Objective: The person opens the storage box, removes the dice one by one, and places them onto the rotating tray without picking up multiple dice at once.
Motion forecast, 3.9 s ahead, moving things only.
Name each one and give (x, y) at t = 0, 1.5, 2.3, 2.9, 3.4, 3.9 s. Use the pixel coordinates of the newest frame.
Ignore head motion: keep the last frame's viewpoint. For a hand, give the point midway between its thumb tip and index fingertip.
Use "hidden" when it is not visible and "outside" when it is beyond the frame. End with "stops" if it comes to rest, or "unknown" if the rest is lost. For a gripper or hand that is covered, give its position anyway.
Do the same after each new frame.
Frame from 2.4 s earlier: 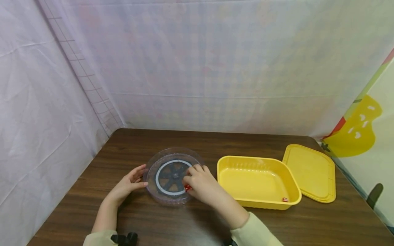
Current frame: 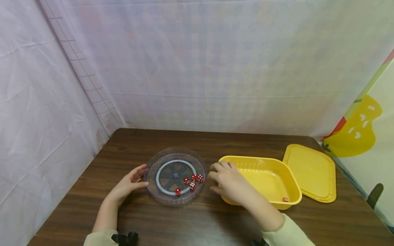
right hand: (215, 182) (245, 186) (260, 188) (271, 188) (280, 190) (283, 193)

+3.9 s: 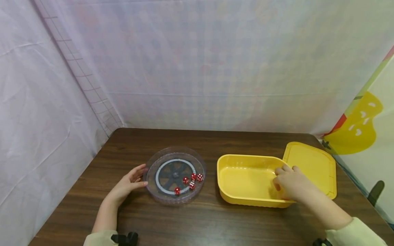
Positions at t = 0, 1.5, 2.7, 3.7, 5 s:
red die with white dots: hidden hidden (279, 187) (264, 183) (236, 176)
right hand: (283, 191) (287, 191) (282, 187) (267, 182) (240, 175)

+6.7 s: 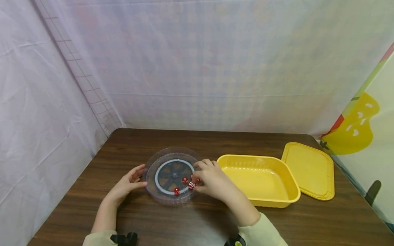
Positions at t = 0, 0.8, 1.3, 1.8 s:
red die with white dots: (192, 185) (187, 189) (184, 194) (184, 194)
right hand: (201, 184) (193, 187) (192, 185) (202, 183)

